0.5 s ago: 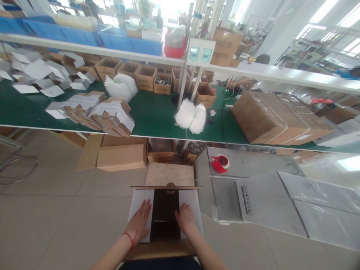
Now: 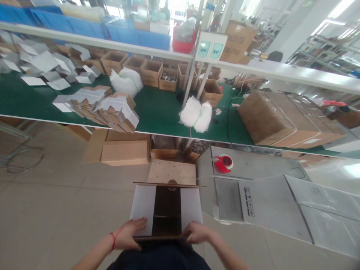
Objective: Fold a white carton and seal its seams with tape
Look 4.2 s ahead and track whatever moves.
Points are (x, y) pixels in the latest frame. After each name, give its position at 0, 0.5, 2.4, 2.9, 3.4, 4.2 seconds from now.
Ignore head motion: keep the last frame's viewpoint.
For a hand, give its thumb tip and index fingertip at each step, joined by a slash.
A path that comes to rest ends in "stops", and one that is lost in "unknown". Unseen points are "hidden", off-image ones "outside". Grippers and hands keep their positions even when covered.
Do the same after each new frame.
left hand: (141, 249)/(146, 227) (140, 208)/(138, 207) (137, 196)/(137, 192) (137, 197)/(137, 192) (138, 197)/(139, 191) (134, 197)/(134, 193)
right hand: (187, 243)/(185, 244) (178, 193)/(176, 182) (190, 202)/(199, 200) (195, 209)/(202, 205) (197, 206)/(201, 205) (193, 204)/(197, 207)

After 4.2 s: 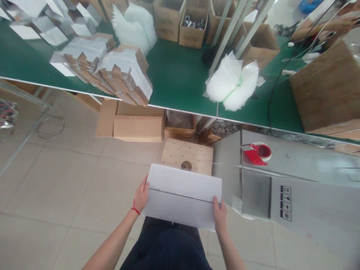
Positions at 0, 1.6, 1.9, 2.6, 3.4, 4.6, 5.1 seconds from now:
white cardboard carton: (183, 197) (193, 197) (192, 196) (191, 194) (183, 196) stops
red tape dispenser: (257, 154) (257, 154) (257, 154) (246, 160) (178, 199) (173, 193) (178, 198)
left hand: (148, 183)/(148, 176) (162, 176)/(161, 166) unknown

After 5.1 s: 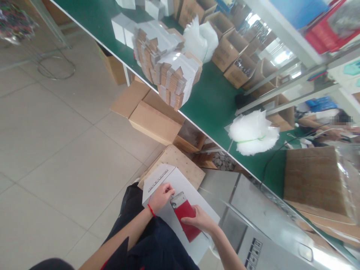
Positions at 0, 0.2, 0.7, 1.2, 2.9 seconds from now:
white cardboard carton: (179, 214) (179, 214) (179, 214) (179, 214) (177, 204)
left hand: (175, 189)/(172, 193) (179, 191)/(173, 195) (149, 160)/(144, 166) (146, 158)/(143, 162) (163, 198)/(166, 179)

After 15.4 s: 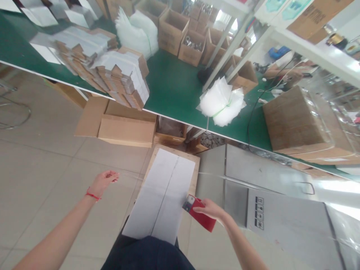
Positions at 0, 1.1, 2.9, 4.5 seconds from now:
red tape dispenser: (200, 213) (200, 213) (209, 227) (183, 257)
left hand: (122, 172)/(118, 176) (147, 182)/(148, 174) (196, 219)/(194, 224) (125, 195)/(118, 191)
right hand: (194, 209)/(202, 213) (192, 209)/(201, 211) (206, 219)/(206, 225) (175, 248)/(185, 257)

